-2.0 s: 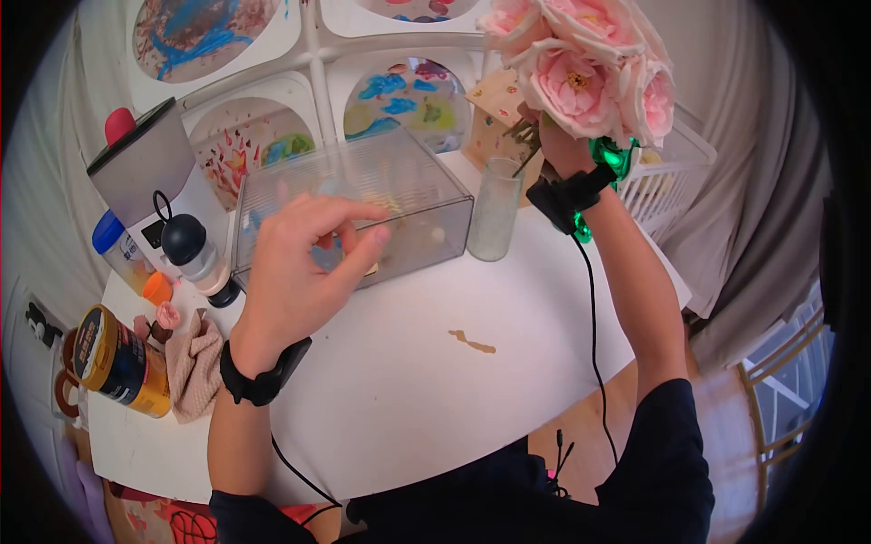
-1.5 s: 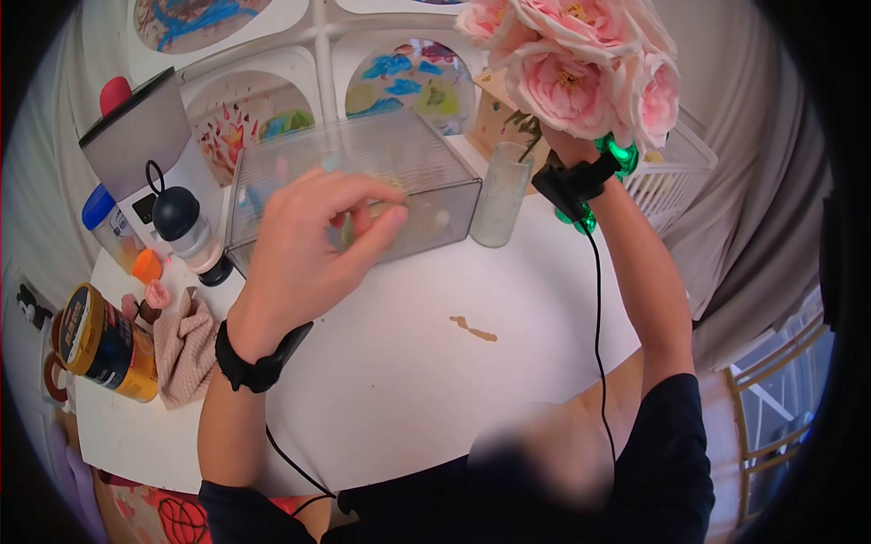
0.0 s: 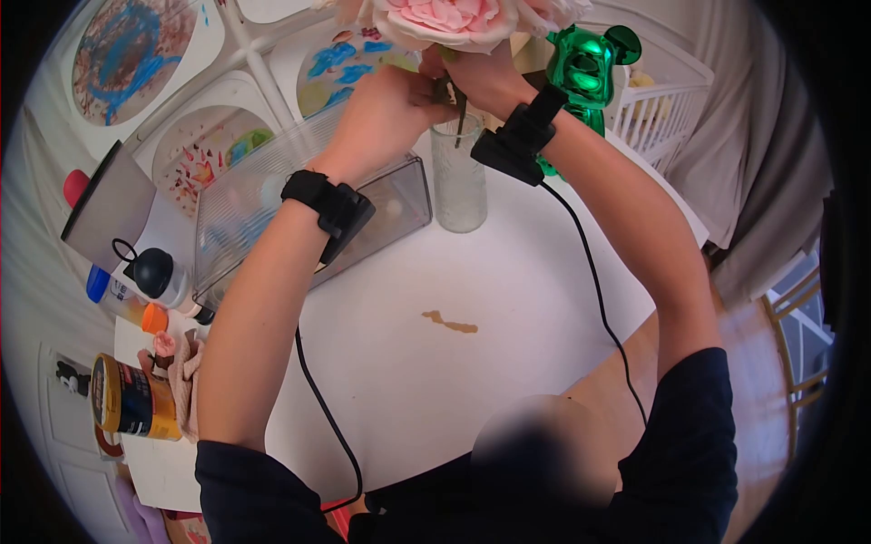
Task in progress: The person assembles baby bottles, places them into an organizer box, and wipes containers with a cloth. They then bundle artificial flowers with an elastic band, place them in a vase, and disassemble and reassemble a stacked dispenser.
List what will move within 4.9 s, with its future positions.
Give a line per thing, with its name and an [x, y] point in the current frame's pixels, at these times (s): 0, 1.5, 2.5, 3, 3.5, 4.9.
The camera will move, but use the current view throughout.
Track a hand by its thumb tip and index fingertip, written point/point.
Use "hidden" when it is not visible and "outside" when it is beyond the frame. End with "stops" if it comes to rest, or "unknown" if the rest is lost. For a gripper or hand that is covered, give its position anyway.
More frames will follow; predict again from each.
bouquet of pink artificial roses: [456, 19] [473, 47] [466, 52] [468, 77] [473, 74] [475, 98]
left hand: [447, 114]/[438, 100] [473, 159]/[435, 126] [471, 162]/[437, 125] [471, 156]/[436, 110] [399, 126]/[368, 69] [513, 65]/[490, 20]
right hand: [437, 46]/[431, 44] [433, 73]/[433, 74] [441, 91]/[437, 77] [464, 148]/[457, 99] [467, 147]/[462, 108] [434, 152]/[442, 111]

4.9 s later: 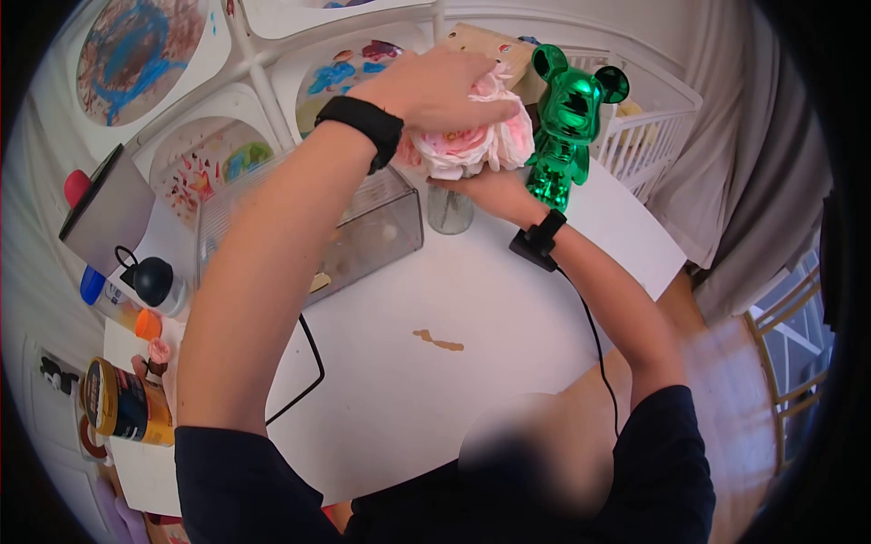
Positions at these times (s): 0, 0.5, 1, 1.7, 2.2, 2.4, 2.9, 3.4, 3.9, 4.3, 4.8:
bouquet of pink artificial roses: [470, 133] [475, 139] [451, 114] stops
left hand: [508, 108]/[489, 59] [500, 117]/[473, 99] [269, 194]/[260, 137] [216, 324]/[188, 289] [218, 324]/[195, 290] [217, 324]/[195, 289] [218, 321]/[197, 288] [208, 318]/[196, 292] [207, 311]/[199, 286] [204, 307]/[198, 285] [216, 322]/[198, 291]
right hand: [429, 183]/[437, 142] [436, 185]/[442, 145] [454, 189]/[450, 158] [453, 188]/[469, 177] [432, 200]/[432, 198] [434, 195]/[432, 197] [442, 201]/[442, 211] [440, 200]/[438, 210] [442, 201]/[441, 215] [444, 198]/[442, 209] [440, 199]/[436, 209]

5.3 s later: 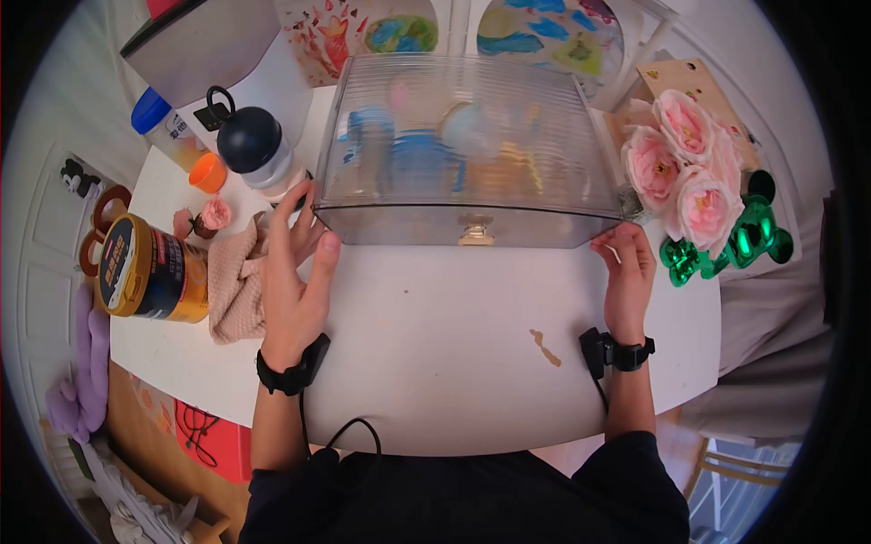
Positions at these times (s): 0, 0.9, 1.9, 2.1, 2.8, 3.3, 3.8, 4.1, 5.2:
dark dome lid with loop: [250, 139] [250, 139] [318, 286] [429, 301] [470, 300] [466, 317] [461, 331] [457, 336] [467, 333]
translucent grey dispenser compartment with pink pieces: [269, 169] [269, 169] [356, 320] [446, 309] [459, 305] [454, 309] [456, 312] [454, 319] [461, 315]
pale pink dispenser compartment: [283, 185] [283, 185] [369, 326] [437, 311] [449, 309] [445, 316] [441, 323] stops
black dispenser base cup: [295, 199] [295, 199] [374, 335] [440, 319] [445, 314] [442, 320] stops
left hand: [332, 234]/[304, 183] [294, 232]/[274, 192] [326, 344]/[298, 215] [426, 350]/[430, 245] [480, 338]/[466, 258] [474, 365]/[461, 250] [474, 379]/[466, 264] [474, 376]/[460, 253] [480, 373]/[459, 252]
right hand: [622, 227]/[610, 231] [624, 227]/[612, 230] [501, 298]/[494, 280] [439, 352]/[446, 265] [453, 352]/[457, 270] [445, 360]/[460, 265] [438, 367]/[455, 267] [435, 374]/[452, 274] [439, 373]/[465, 273]

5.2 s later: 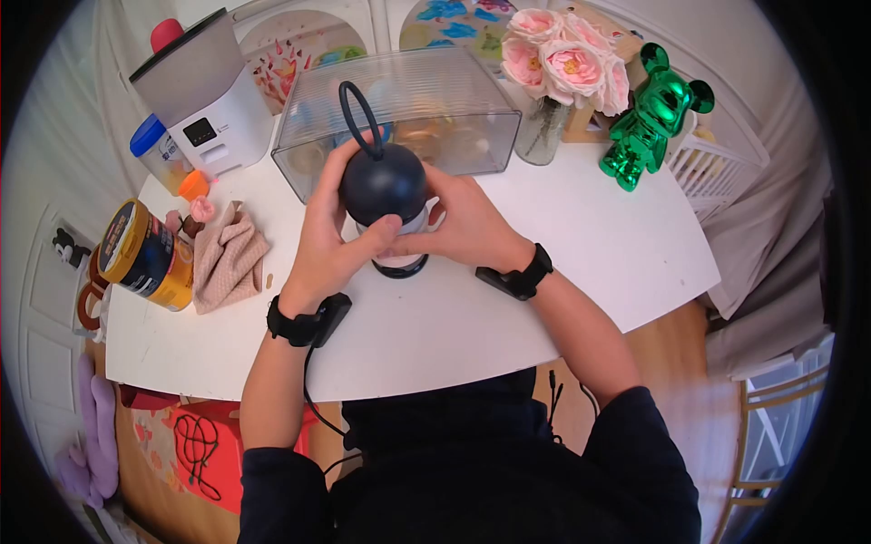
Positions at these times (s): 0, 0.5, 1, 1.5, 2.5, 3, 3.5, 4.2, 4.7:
dark dome lid with loop: [385, 185] [383, 186] [385, 188] [300, 199] [282, 230] stops
translucent grey dispenser compartment with pink pieces: [406, 227] [404, 228] [414, 229] [400, 195] [396, 192] [392, 197] [391, 192] [403, 202] [397, 194]
pale pink dispenser compartment: [399, 258] [398, 260] [399, 262] [404, 243] [401, 240] [399, 242] hidden hidden hidden
left hand: [408, 222]/[369, 133] [407, 225]/[369, 135] [409, 225]/[366, 136] [322, 213]/[289, 172] [387, 226]/[351, 151] [416, 227]/[382, 168] [425, 217]/[359, 178] [419, 230]/[378, 172] [421, 223]/[365, 169]
right hand: [383, 257]/[392, 176] [379, 258]/[398, 188] [376, 258]/[400, 187] [389, 243]/[412, 181] [390, 243]/[405, 169] [396, 252]/[403, 163] [387, 254]/[410, 157] [402, 241]/[404, 178] [405, 250]/[410, 176]

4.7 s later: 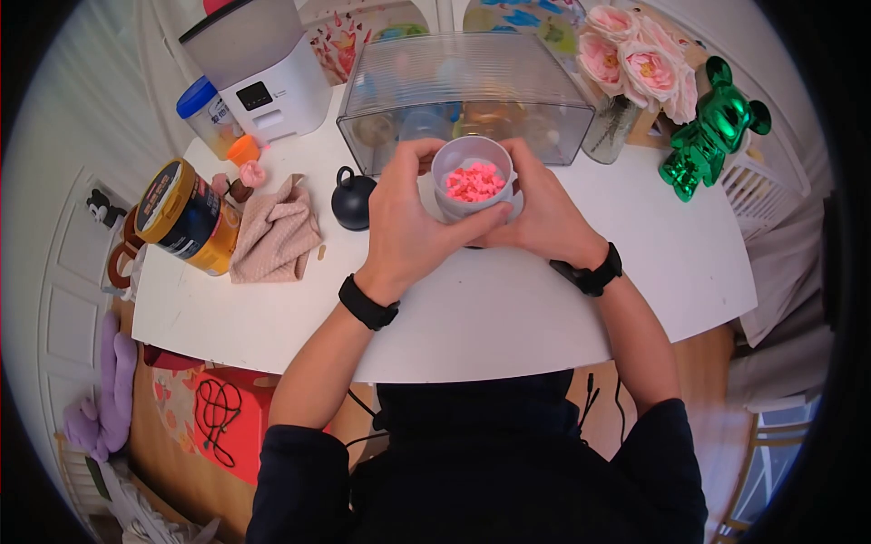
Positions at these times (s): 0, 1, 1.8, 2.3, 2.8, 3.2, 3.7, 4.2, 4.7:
translucent grey dispenser compartment with pink pieces: [472, 175] [473, 171] [482, 170] [438, 160] [428, 190] [429, 194] [425, 192] [436, 199] [436, 199]
pale pink dispenser compartment: hidden [478, 217] [480, 219] [501, 176] [501, 176] [500, 182] [496, 189] [494, 185] [473, 197]
black dispenser base cup: hidden [480, 244] [477, 245] [492, 217] [483, 211] [485, 216] [488, 224] [490, 233] [475, 242]
left hand: [495, 208]/[443, 145] [488, 204]/[447, 143] [492, 206]/[453, 139] [452, 177]/[405, 127] [440, 213]/[417, 158] [433, 216]/[414, 166] [430, 214]/[410, 166] [459, 220]/[453, 151] [471, 228]/[460, 160]
right hand: [474, 234]/[483, 159] [471, 233]/[487, 168] [473, 235]/[489, 166] [494, 207]/[509, 150] [500, 209]/[505, 145] [507, 212]/[497, 149] [507, 215]/[488, 157] [489, 223]/[495, 156] [485, 241]/[480, 154]

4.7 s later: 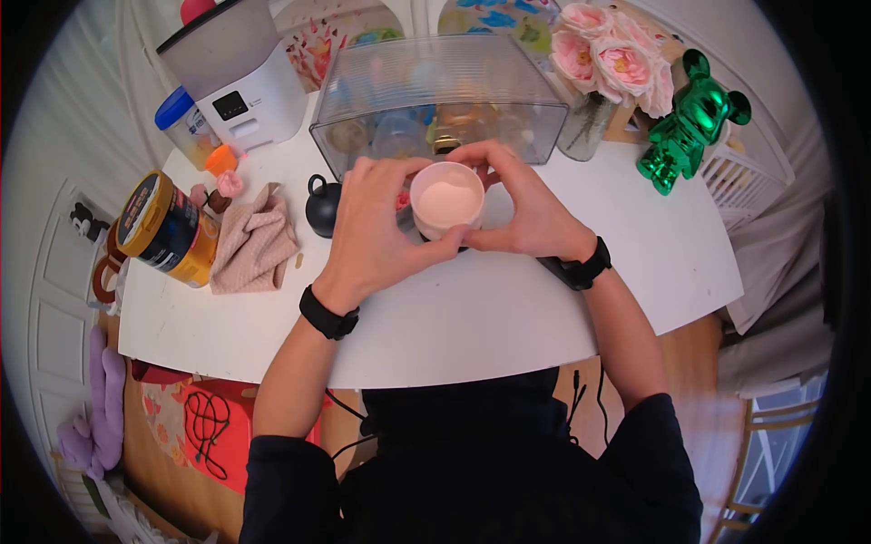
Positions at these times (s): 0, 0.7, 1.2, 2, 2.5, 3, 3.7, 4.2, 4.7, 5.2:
pale pink dispenser compartment: [446, 200] [427, 196] [434, 192] [429, 189] [434, 191] [437, 195] [449, 216] stops
black dispenser base cup: [449, 245] [476, 221] [483, 200] [480, 206] [484, 207] [499, 171] [499, 182] [492, 174] stops
left hand: [445, 231]/[432, 163] [440, 228]/[419, 156] [456, 213]/[411, 166] [447, 207]/[410, 161] [452, 209]/[413, 164] [450, 215]/[421, 161] [456, 242]/[444, 182] [455, 243]/[443, 185] unknown
right hand: [460, 243]/[452, 157] [461, 255]/[446, 187] [456, 240]/[467, 168] [459, 248]/[462, 164] [457, 243]/[463, 166] [497, 199]/[506, 135] [516, 200]/[487, 156] [500, 199]/[490, 146] [492, 211]/[498, 150] [490, 209]/[488, 141]

